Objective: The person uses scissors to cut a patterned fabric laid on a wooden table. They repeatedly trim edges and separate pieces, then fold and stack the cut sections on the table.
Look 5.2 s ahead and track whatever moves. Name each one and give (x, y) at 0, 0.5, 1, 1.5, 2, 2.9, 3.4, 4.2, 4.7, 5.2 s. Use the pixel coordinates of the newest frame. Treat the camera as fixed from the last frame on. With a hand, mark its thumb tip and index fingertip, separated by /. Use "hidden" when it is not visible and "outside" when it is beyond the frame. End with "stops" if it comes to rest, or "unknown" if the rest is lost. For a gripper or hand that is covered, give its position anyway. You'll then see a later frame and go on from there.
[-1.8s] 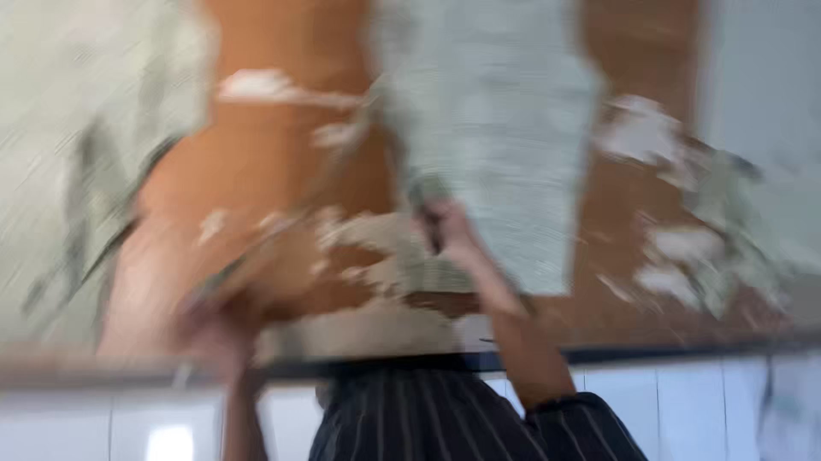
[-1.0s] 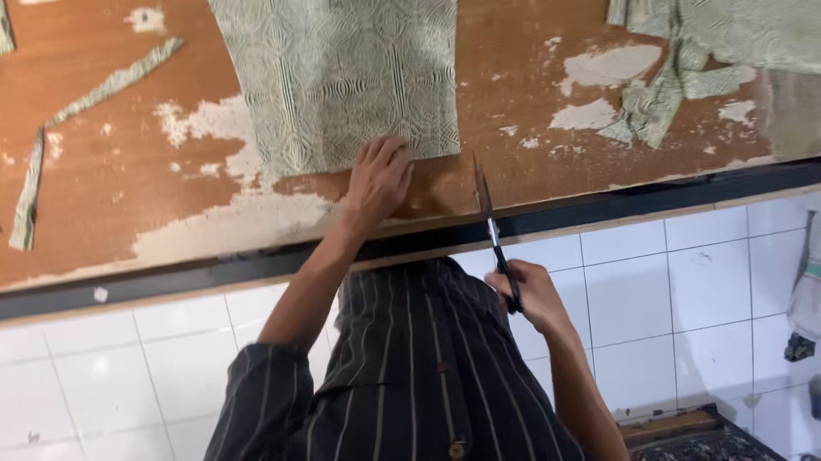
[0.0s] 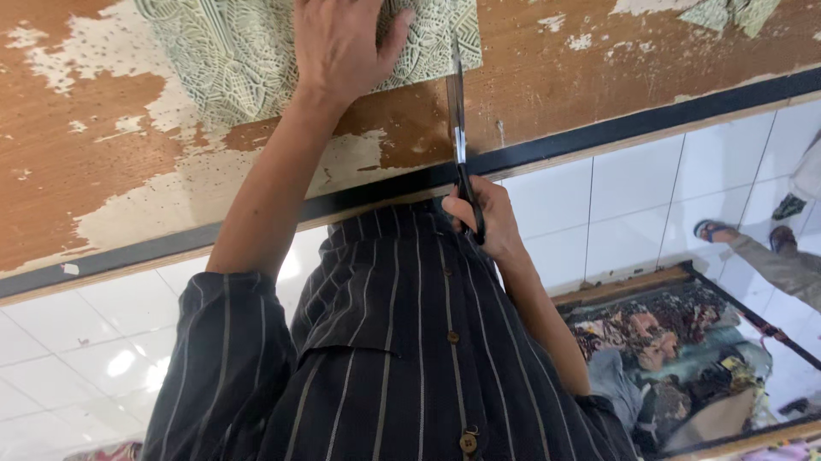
black-handled scissors: (460, 151) (461, 157) (461, 131) (463, 100) (464, 67) (455, 11) outside outside outside outside
right hand: (447, 200)/(453, 206) (447, 207)/(454, 215) (445, 184)/(454, 191) (444, 160)/(452, 168) (445, 131)/(452, 140) (435, 77)/(443, 94) (433, 41)/(442, 63) outside outside outside

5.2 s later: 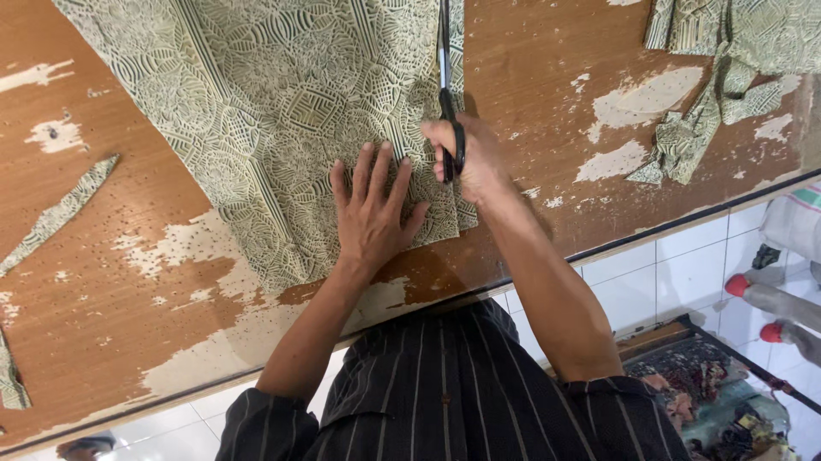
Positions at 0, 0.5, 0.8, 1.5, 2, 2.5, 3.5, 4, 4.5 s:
black-handled scissors: (445, 83) (442, 56) (443, 49) outside outside outside outside (606, 21) (606, 21)
bent patterned fabric strip: (54, 218) (54, 218) (54, 218) (54, 218) (54, 218) (54, 218) (82, 207) hidden hidden
long patterned fabric strip: hidden hidden hidden hidden hidden hidden (494, 9) (519, 31) (530, 38)
left hand: (423, 202)/(407, 162) (425, 201)/(404, 160) (425, 201)/(407, 160) (425, 199)/(407, 158) (424, 198)/(405, 157) (419, 192)/(400, 149) (60, 203)/(35, 198) unknown
right hand: (427, 128)/(434, 135) (423, 97)/(431, 108) (427, 92)/(434, 103) (424, 33)/(432, 48) (424, 6)/(436, 22) outside (597, 21)/(614, 5) (512, 102)/(510, 89) (520, 113)/(509, 91)

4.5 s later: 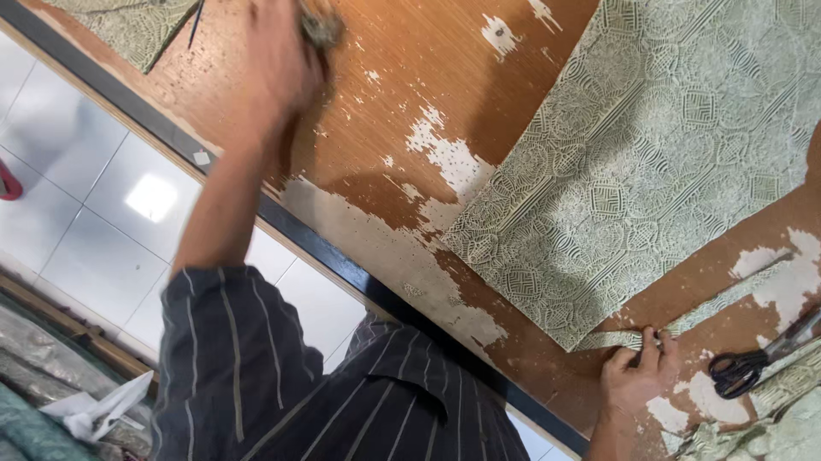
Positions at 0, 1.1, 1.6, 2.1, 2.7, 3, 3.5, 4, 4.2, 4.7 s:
bent patterned fabric strip: hidden (624, 446) outside hidden hidden hidden hidden hidden hidden hidden
long patterned fabric strip: (680, 323) (552, 348) (612, 445) hidden hidden hidden hidden hidden hidden hidden
bunch of patterned fabric scraps: (757, 435) (676, 452) outside hidden hidden hidden hidden hidden hidden hidden
right hand: (635, 350)/(646, 334) (613, 431)/(647, 436) outside outside (659, 446)/(656, 447) (662, 423)/(663, 420) (627, 398)/(649, 396) (555, 309)/(568, 293) (469, 193)/(470, 174) outside

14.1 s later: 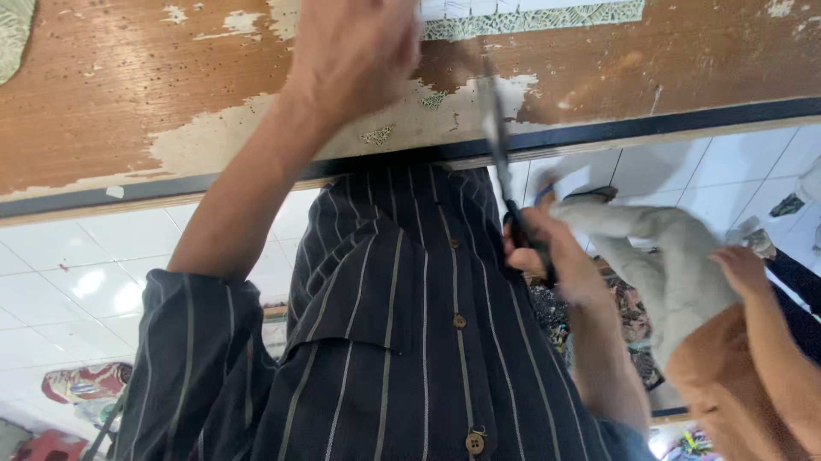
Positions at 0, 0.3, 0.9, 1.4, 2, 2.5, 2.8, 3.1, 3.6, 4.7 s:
black-handled scissors: (511, 199) (474, 168) (460, 158) (452, 150) (452, 148) (472, 149) (471, 143) (472, 146) (493, 149) (508, 153)
left hand: (407, 28)/(412, 6) (423, 49)/(424, 29) (424, 58)/(435, 38) (416, 64)/(436, 42) (421, 56)/(437, 38) (441, 59)/(454, 33) (441, 61)/(459, 34) (440, 56)/(461, 33) (458, 53)/(471, 31) (481, 57)/(496, 32)
right hand: (520, 244)/(513, 233) (482, 237)/(470, 224) (449, 219)/(452, 210) (430, 202)/(437, 199) (435, 200)/(440, 200) (451, 207)/(459, 204) (453, 199)/(459, 200) (457, 199)/(462, 201) (472, 208)/(478, 207) (484, 209)/(490, 208)

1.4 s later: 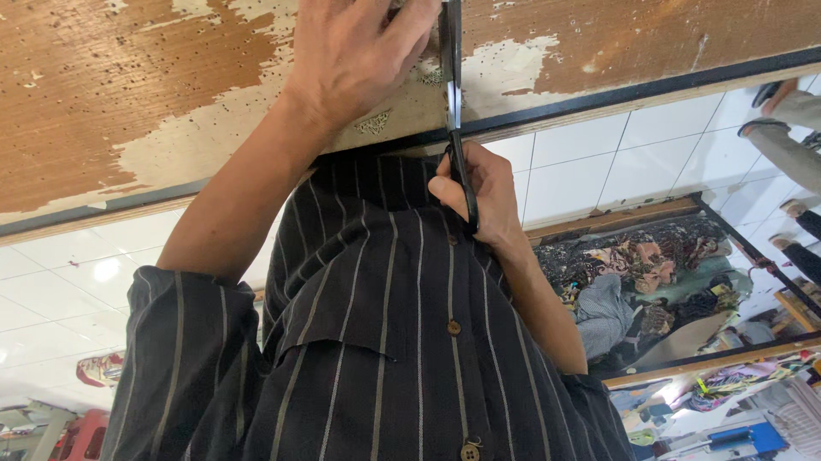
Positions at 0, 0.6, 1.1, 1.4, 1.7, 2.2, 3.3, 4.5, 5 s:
black-handled scissors: (455, 122) (456, 119) (478, 118) (477, 112) (479, 114) (503, 116) (520, 120) (526, 90) (540, 85)
left hand: (408, 23)/outside (413, 11)/outside (437, 13)/outside (437, 15)/outside (435, 9)/outside (457, 4)/outside (485, 6)/outside unknown
right hand: (434, 184)/(442, 178) (441, 181)/(446, 179) (459, 187)/(467, 182) (460, 178)/(467, 177) (464, 178)/(470, 178) (482, 186)/(488, 183) (495, 187)/(502, 184) (504, 160)/(508, 159) (515, 161)/(519, 160)

